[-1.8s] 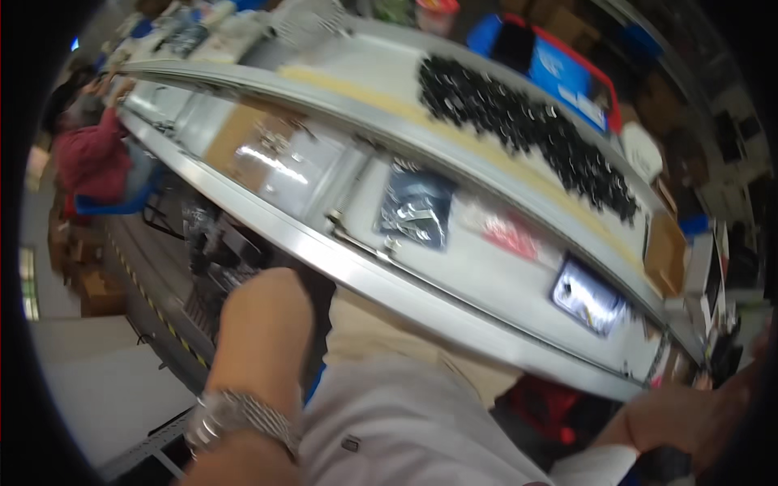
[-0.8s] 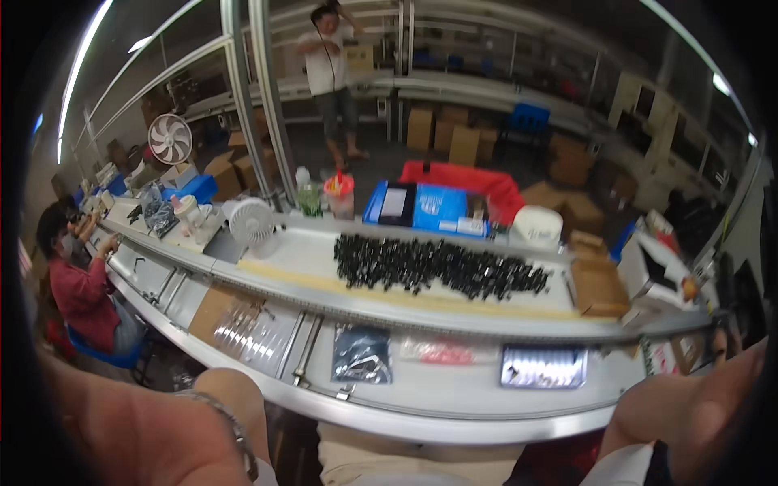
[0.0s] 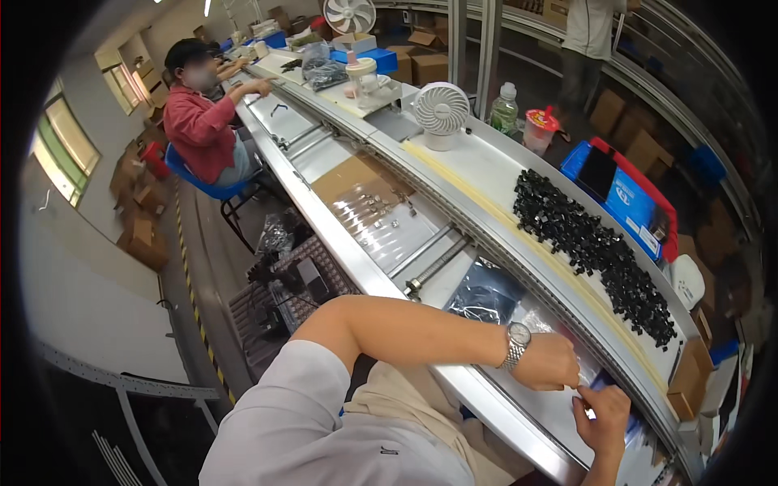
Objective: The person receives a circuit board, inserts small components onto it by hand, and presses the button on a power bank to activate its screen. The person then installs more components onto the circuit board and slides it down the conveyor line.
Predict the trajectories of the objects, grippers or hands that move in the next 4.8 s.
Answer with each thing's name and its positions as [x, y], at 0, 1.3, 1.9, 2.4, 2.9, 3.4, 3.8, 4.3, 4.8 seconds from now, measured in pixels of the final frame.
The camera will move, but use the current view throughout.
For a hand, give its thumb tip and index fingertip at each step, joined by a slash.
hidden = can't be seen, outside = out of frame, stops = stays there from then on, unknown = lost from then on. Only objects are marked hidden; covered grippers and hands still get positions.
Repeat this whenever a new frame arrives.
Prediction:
green circuit board strip: hidden [252, 138] [252, 138] [224, 168] [225, 171] [257, 173] [403, 241] [535, 400] [542, 372]
left hand: [557, 378]/[560, 375] [429, 288]/[434, 284] [219, 201]/[231, 196] [218, 178]/[227, 165] [214, 185]/[221, 170] [230, 194]/[235, 171] [306, 260]/[324, 214] [533, 376]/[536, 374] [532, 367]/[535, 364]
right hand: [578, 397]/[578, 391] [569, 399]/[567, 389] [577, 347]/[576, 341] [293, 142]/[298, 149] [283, 156]/[285, 160] [329, 153]/[329, 155] [492, 230]/[483, 224] [598, 353]/[590, 344] [596, 325]/[591, 317]

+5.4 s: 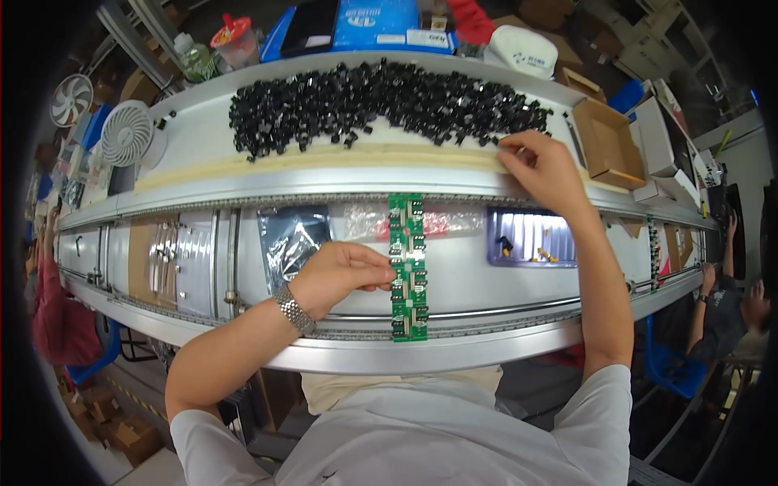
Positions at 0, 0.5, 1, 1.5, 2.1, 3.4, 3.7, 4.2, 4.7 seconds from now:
green circuit board strip: [408, 267] [406, 265] [404, 259] [414, 266] [414, 266] [414, 266] [403, 270] [398, 272] [389, 272]
small black component: hidden hidden hidden hidden hidden [450, 205] [428, 222] [427, 228] [425, 229]
left hand: [388, 278]/[390, 272] [389, 268]/[390, 265] [388, 260]/[390, 258] unknown
right hand: [508, 159]/[508, 150] [495, 156]/[497, 145] [495, 150]/[497, 142] [496, 150]/[494, 138] [491, 148]/[487, 136] [459, 216]/[448, 204] [443, 230]/[431, 224] [446, 237]/[432, 231] [452, 227]/[439, 219]

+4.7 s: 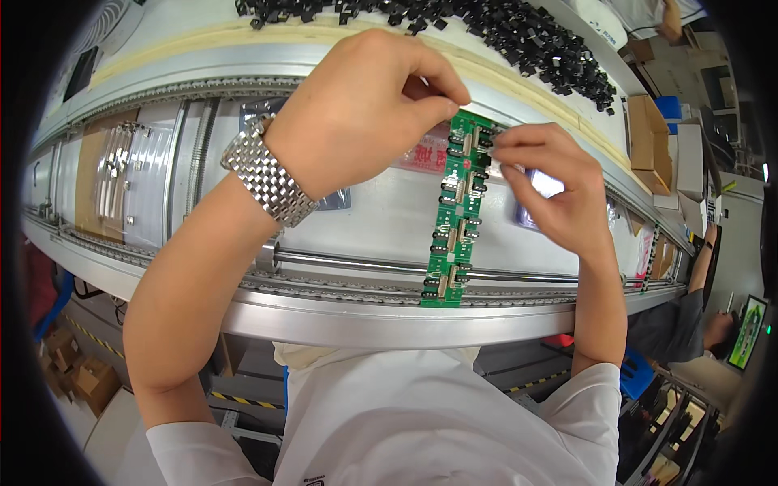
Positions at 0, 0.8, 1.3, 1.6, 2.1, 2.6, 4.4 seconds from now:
green circuit board strip: [459, 207] [453, 208] [489, 210] stops
left hand: [435, 109]/[442, 104] [423, 120]/[433, 113] [373, 63]/[385, 55] [378, 63]/[389, 54] [384, 77]/[394, 71] [393, 90]/[399, 86] [459, 32]/[457, 25]
right hand: [516, 165]/[508, 152] [542, 102]/[543, 94] [532, 88]/[526, 77] [534, 91]/[525, 78] [530, 98]/[519, 89] [520, 95]/[515, 84] [722, 294]/[727, 281]

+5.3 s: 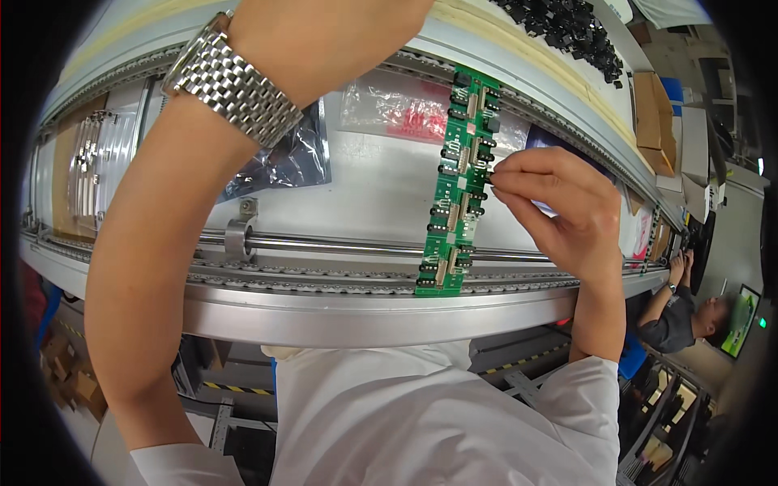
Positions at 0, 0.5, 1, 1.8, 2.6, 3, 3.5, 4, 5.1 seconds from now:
small black component: hidden outside [464, 33] [463, 94] [468, 80] hidden hidden hidden hidden
small black device with fan: hidden hidden hidden hidden hidden hidden [155, 360] [155, 360] [145, 406]
left hand: [386, 4]/[390, 5] [417, 11]/[421, 6] [472, 48]/[487, 39] [440, 121]/[456, 106] [442, 129]/[454, 120] [438, 146]/[449, 141] [516, 42]/[499, 33] [536, 46]/[522, 37] [175, 373]/[138, 362]
right hand: [508, 198]/[501, 184] [503, 193]/[496, 184] [602, 96]/[600, 91] [598, 119]/[596, 111] [605, 116]/[603, 110] [585, 134]/[583, 123] [614, 89]/[607, 76] [610, 91]/[602, 78] [618, 95]/[611, 82]

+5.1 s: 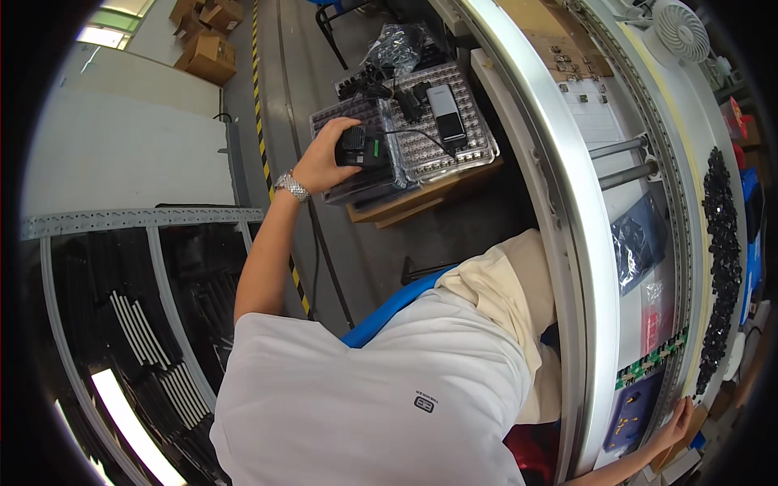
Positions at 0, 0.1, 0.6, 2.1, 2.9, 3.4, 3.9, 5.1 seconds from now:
small black device with fan: [357, 146] [365, 152] [386, 156] [386, 156] [386, 156] [386, 156] [386, 156] hidden
gray power bank: [446, 115] [446, 115] [448, 116] [407, 102] [385, 114] [394, 130] [384, 118] [382, 136]
left hand: [358, 168]/[360, 121] [354, 173]/[365, 130] [428, 122]/[455, 109] [434, 87]/[410, 89] [397, 102]/[396, 103] [391, 125]/[403, 87] [373, 95]/[396, 98] [399, 153]/[403, 99]
right hand: [684, 406]/[688, 398] [683, 407]/[687, 400] [680, 408]/[685, 400] [682, 407]/[686, 399] [683, 408]/[687, 401] [684, 409]/[689, 402] [644, 341]/[658, 330] [423, 196]/[414, 138]

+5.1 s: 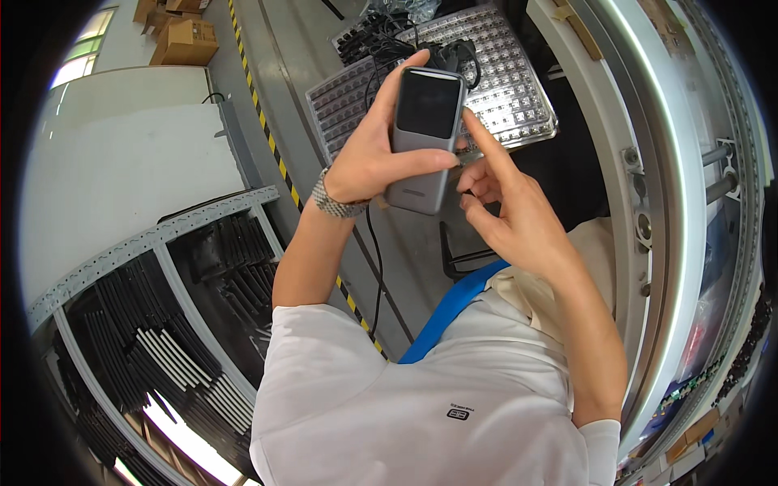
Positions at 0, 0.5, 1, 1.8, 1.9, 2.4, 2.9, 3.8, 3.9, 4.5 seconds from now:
gray power bank: [424, 140] [444, 127] [425, 133] [440, 141] [443, 137] [436, 137] [439, 137] [421, 142] [428, 141] [442, 137]
left hand: [447, 154]/[440, 65] [470, 156]/[430, 45] [451, 160]/[416, 47] [462, 163]/[428, 46] [466, 163]/[429, 47] [459, 161]/[424, 46] [464, 164]/[422, 47] [451, 172]/[415, 51] [455, 172]/[418, 52] [463, 163]/[427, 42]
right hand: [480, 205]/[463, 124] [507, 234]/[514, 167] [476, 208]/[462, 123] [483, 215]/[475, 127] [491, 221]/[487, 138] [487, 225]/[483, 141] [489, 224]/[481, 136] [479, 224]/[463, 131] unknown

